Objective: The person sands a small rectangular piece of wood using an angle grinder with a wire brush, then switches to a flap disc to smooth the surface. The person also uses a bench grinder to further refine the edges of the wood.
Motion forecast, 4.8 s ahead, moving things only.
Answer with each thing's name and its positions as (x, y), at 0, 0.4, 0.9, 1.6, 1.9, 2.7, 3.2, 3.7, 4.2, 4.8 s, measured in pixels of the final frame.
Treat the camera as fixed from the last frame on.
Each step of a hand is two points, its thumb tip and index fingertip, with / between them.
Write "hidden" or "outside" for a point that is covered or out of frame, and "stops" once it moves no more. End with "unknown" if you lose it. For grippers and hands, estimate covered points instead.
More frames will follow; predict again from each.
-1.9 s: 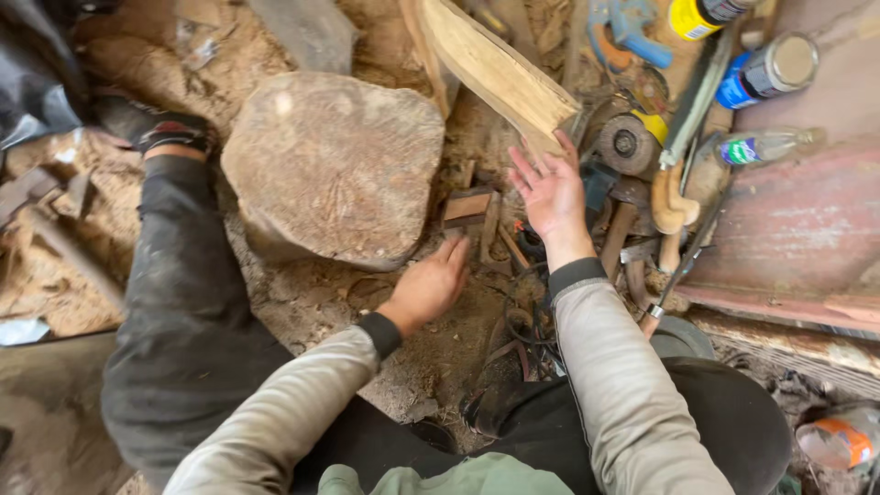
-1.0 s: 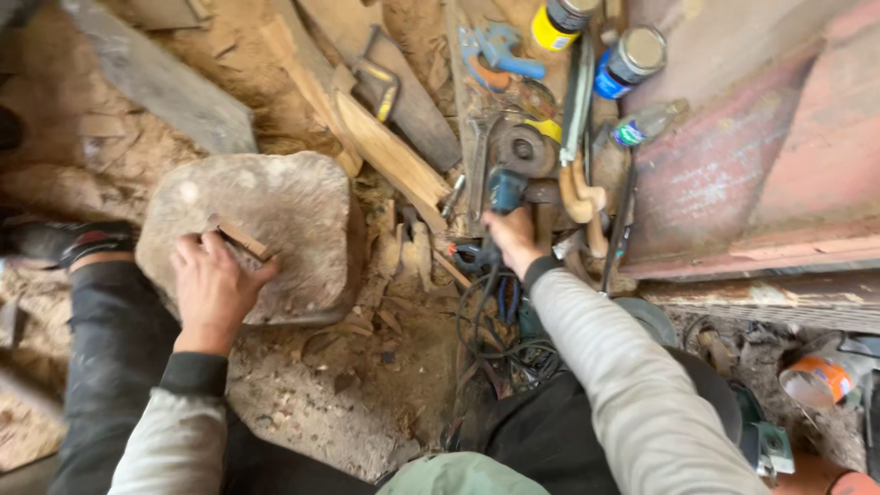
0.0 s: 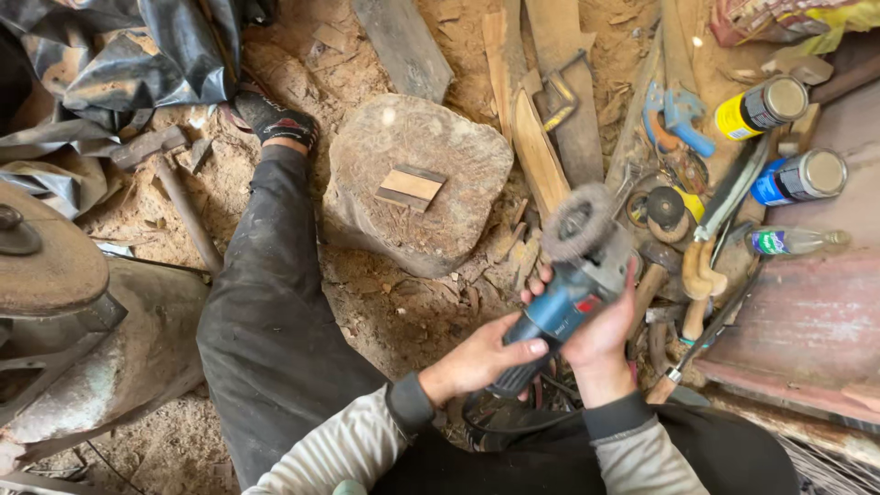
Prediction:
blue angle grinder: (561, 305) (507, 338) (490, 349) (512, 333) (512, 335) (489, 344) (483, 342) (486, 332) (519, 333) (555, 320)
gray flap disc: (575, 223) (497, 256) (462, 279) (489, 254) (492, 258) (477, 262) (468, 264) (467, 253) (474, 206) (465, 200)
small metal lock nut: (571, 224) hidden hidden hidden hidden hidden hidden hidden (421, 130) hidden
left hand: (541, 345)/(540, 333) (492, 290)/(487, 225) (442, 259)/(468, 247) (427, 219)/(472, 249) (470, 257)/(490, 260) (456, 245)/(473, 242) (464, 252)/(466, 255) (474, 257)/(466, 250) (487, 220)/(470, 186) (429, 110)/(415, 91)
right hand: (638, 267)/(555, 260) (563, 272)/(507, 274) (518, 285)/(478, 298) (548, 264)/(496, 277) (550, 271)/(493, 285) (532, 282)/(479, 294) (519, 282)/(467, 292) (524, 274)/(473, 282) (569, 280)/(521, 276) (603, 288)/(559, 272)

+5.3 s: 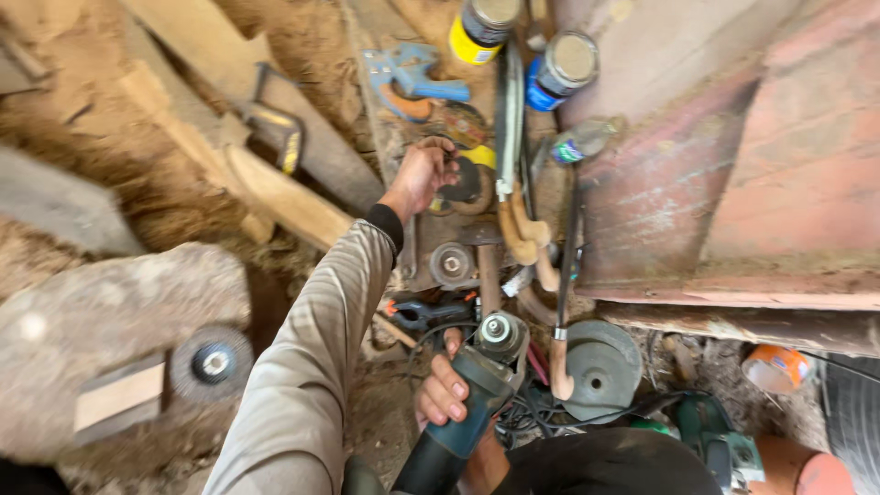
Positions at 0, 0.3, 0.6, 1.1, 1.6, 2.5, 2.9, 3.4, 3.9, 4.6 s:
blue angle grinder: (462, 415) (459, 408) (424, 436) outside outside outside outside outside outside outside
black cutting disc with yellow label: (461, 180) (463, 180) (390, 241) outside (188, 487) outside outside outside outside outside
left hand: (448, 157)/(455, 143) (463, 177)/(442, 152) (401, 262)/(409, 237) outside outside outside outside outside outside outside
right hand: (520, 390)/(465, 357) (527, 382)/(476, 357) (469, 395)/(420, 383) outside outside outside outside outside outside outside

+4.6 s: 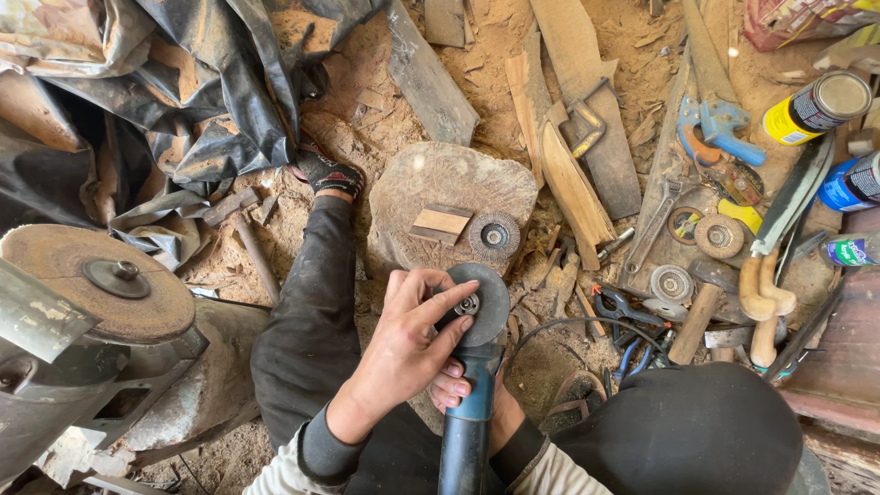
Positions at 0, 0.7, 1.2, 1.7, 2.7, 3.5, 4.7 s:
small rectangular wood piece with dark edges: (441, 223) (441, 223) (441, 223) (441, 223) (441, 223) (441, 223) (462, 240)
blue angle grinder: (470, 401) (471, 403) (471, 400) (474, 400) (482, 399) (477, 372) (561, 344)
black cutting disc with yellow label: (472, 304) (474, 305) (475, 302) (479, 302) (481, 301) (460, 284) (569, 272)
small metal lock nut: (467, 304) (461, 301) (467, 301) (474, 301) (478, 297) hidden (566, 271)
left hand: (467, 326)/(476, 287) (470, 312)/(456, 287) (472, 320)/(480, 295) (470, 320)/(475, 291) (477, 309)/(463, 280) (477, 302)/(478, 249) (466, 266)/(454, 218)
right hand: (491, 312)/(455, 356) (479, 331)/(460, 365) (471, 331)/(463, 370) (497, 325)/(462, 342) (506, 342)/(455, 345) (512, 298)/(457, 314) (626, 303)/(549, 308)

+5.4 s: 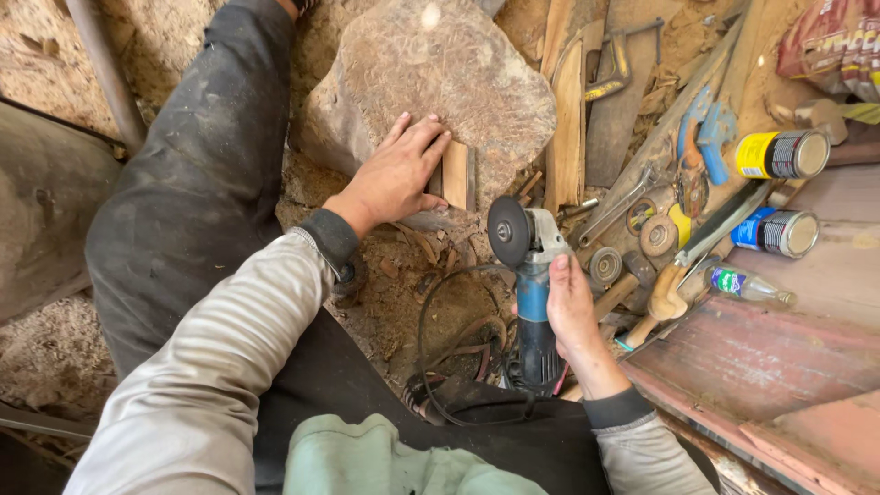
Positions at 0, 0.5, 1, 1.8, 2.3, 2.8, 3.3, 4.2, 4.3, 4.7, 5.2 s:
blue angle grinder: (535, 296) (519, 283) (514, 282) (514, 280) (513, 278) (512, 275) (513, 275) (514, 266) (513, 265) (514, 259) (513, 252)
black cutting disc with yellow label: (507, 231) (490, 220) (486, 220) (487, 218) (488, 214) (487, 213) (487, 211) (489, 201) (488, 200) (488, 194) (487, 186)
small metal lock nut: (503, 231) (486, 220) (482, 221) (484, 218) (484, 215) (484, 213) (485, 211) (485, 201) (484, 200) (485, 194) (483, 188)
right hand: (562, 253)/(536, 253) (541, 239)/(518, 243) (537, 238)/(514, 242) (536, 235)/(516, 240) (533, 233)/(517, 237) (532, 231)/(515, 237) (533, 229)/(517, 238) (534, 220)/(518, 233) (533, 219)/(518, 230) (532, 213)/(517, 223) (532, 206)/(518, 218)

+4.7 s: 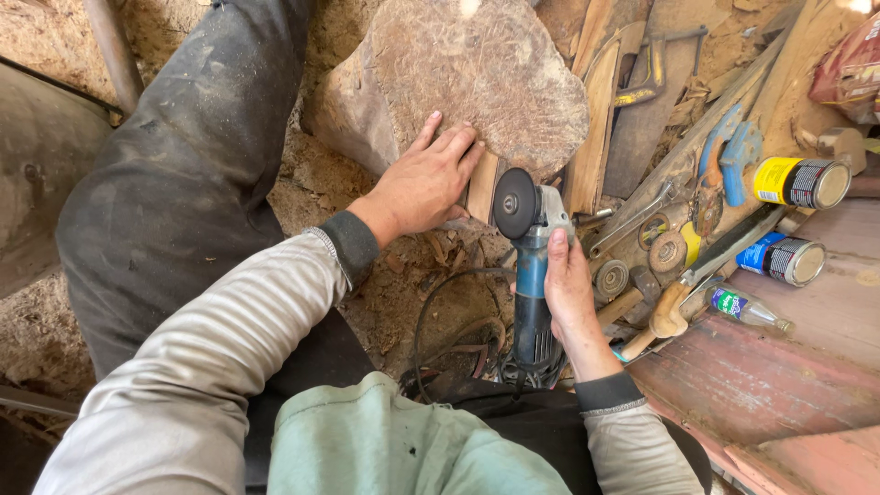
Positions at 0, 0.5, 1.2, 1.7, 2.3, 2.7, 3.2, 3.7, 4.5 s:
small rectangular wood piece with dark edges: (483, 186) (482, 183) (481, 183) (502, 151) (479, 156) (471, 163) stops
blue angle grinder: (533, 275) (534, 268) (532, 256) (597, 272) (595, 311) (535, 298) (523, 280) (520, 268) (525, 245)
black cutting disc with yellow label: (513, 203) (513, 196) (515, 182) (642, 176) (624, 223) (519, 223) (502, 209) (498, 197) (502, 174)
small metal lock nut: (510, 203) (509, 197) (511, 182) (637, 175) (620, 221) (516, 222) (498, 209) (494, 197) (499, 174)
left hand: (457, 215)/(479, 142) (456, 214)/(479, 141) (459, 216)/(479, 139) (493, 160)/(487, 144) (438, 174)/(478, 157) (468, 192)/(454, 111) (464, 197)/(466, 118) stops
right hand: (560, 231)/(539, 236) (561, 224)/(541, 231) (562, 210)/(538, 220) (694, 242)/(603, 239) (673, 290)/(603, 270) (576, 260)/(541, 262) (555, 240)/(529, 243) (550, 226)/(525, 230) (550, 201)/(531, 207)

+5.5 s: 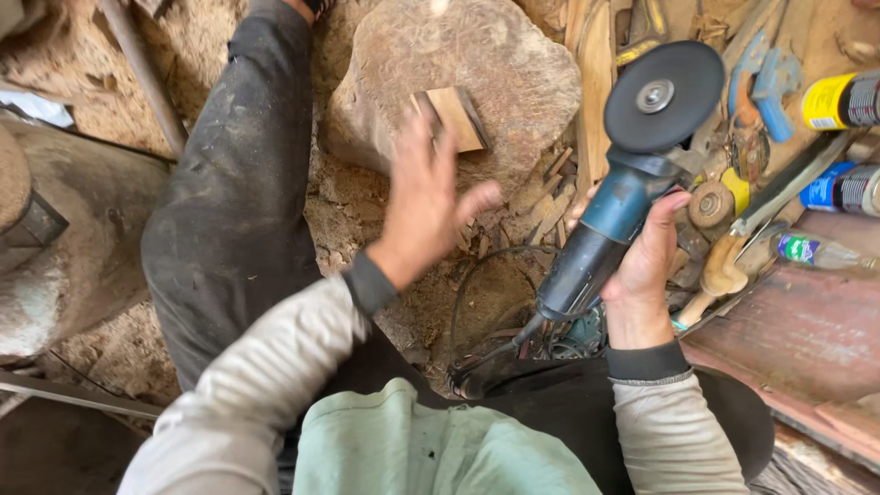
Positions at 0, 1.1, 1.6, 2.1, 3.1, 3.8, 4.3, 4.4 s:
blue angle grinder: (612, 220) (624, 293) (614, 297) (594, 290) (554, 282) (553, 296) (545, 302) (545, 304)
gray flap disc: hidden (399, 268) (480, 162) (489, 159) (479, 154) stops
black cutting disc with yellow label: (661, 96) (657, 193) (645, 202) (620, 202) (557, 197) (553, 208) (542, 216) (539, 216)
left hand: (500, 193)/(444, 117) (414, 269)/(387, 248) (500, 173)/(468, 136) (501, 205)/(495, 164) (492, 200)/(492, 173) (538, 230)/(553, 204) (534, 225)/(542, 200) (529, 225)/(536, 201)
right hand: (695, 200)/(602, 196) (720, 271)/(623, 256) (706, 268)/(615, 247) (679, 249)/(603, 238) (613, 222)/(551, 235) (611, 231)/(549, 242) (601, 236)/(538, 256) (600, 234)/(537, 260)

